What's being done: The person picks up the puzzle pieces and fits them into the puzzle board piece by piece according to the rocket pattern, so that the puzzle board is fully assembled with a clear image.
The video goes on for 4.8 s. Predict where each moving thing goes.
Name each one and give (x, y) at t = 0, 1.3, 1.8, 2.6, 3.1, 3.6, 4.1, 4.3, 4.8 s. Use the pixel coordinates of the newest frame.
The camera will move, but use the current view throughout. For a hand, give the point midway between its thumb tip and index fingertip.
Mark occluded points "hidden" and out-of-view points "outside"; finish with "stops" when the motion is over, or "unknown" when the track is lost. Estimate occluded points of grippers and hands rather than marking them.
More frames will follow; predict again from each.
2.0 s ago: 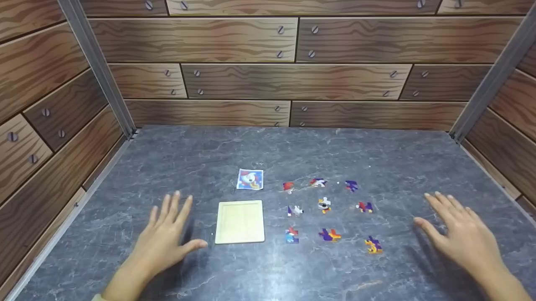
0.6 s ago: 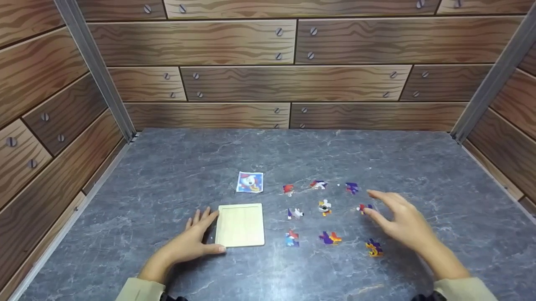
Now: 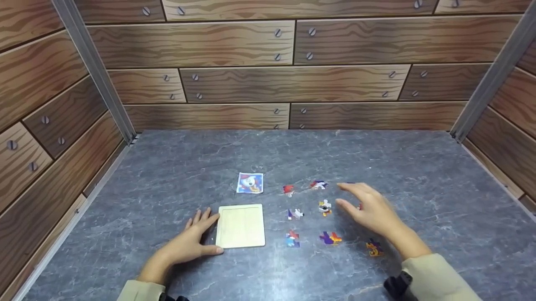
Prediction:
red corner puzzle piece: (288, 190) (288, 190) (288, 191) (288, 191) (283, 193) (267, 199) (249, 205) (244, 207) (233, 214)
right hand: (343, 196) (301, 188) (297, 194) (300, 195) (294, 197) (278, 204) (261, 209) (257, 212) (247, 218)

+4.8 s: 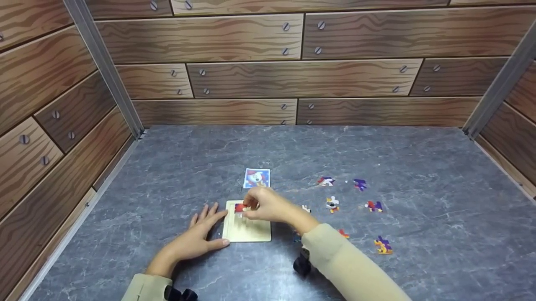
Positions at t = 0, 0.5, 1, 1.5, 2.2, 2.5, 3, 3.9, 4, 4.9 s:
right hand: (254, 213) (250, 214) (248, 214) (247, 211) (259, 207) (271, 204) (294, 198) (332, 184) stops

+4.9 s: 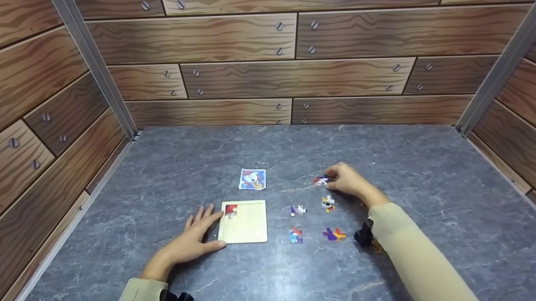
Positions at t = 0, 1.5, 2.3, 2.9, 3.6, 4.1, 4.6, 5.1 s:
red, white and purple puzzle piece: (321, 181) (317, 177) (298, 181) (274, 191) (252, 200) (245, 206) stops
right hand: (331, 184) (328, 184) (310, 189) (288, 199) (266, 207) (259, 211) (258, 212) (254, 212)

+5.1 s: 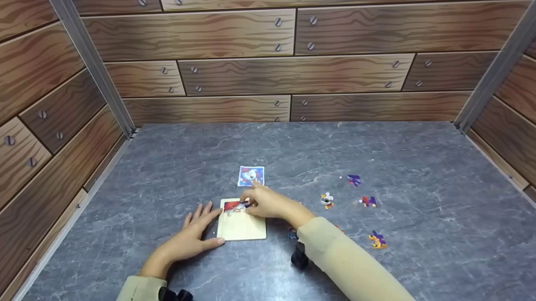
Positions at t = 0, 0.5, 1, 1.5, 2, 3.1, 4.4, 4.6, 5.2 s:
purple corner puzzle piece: (354, 179) (354, 179) (354, 179) (354, 179) (354, 179) (354, 179) (355, 179) (355, 180) (342, 182)
right hand: (253, 209) (253, 206) (268, 200) (294, 192) (324, 190) (362, 182) (364, 186) (364, 186) (350, 189)

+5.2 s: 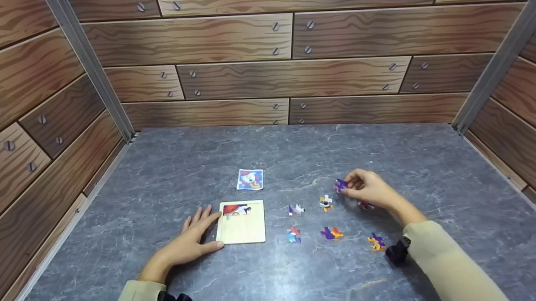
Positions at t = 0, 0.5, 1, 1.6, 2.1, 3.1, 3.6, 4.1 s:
purple corner puzzle piece: (341, 185) (319, 191) (291, 196) (264, 203) (256, 206) stops
right hand: (349, 192) (328, 198) (302, 203) (276, 209) (268, 210) (265, 211) (261, 213) (268, 204)

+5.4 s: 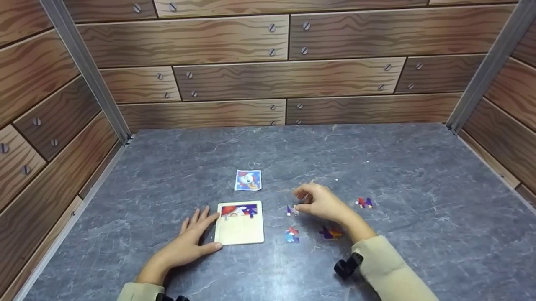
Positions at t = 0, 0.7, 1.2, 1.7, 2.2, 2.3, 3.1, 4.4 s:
white puzzle piece with purple edge: (292, 210) (294, 210) (293, 210) (291, 208) (284, 207) (279, 209) (249, 213) (228, 221)
right hand: (301, 205) (303, 212) (303, 214) (301, 213) (294, 213) (289, 214) (261, 218) (242, 225)

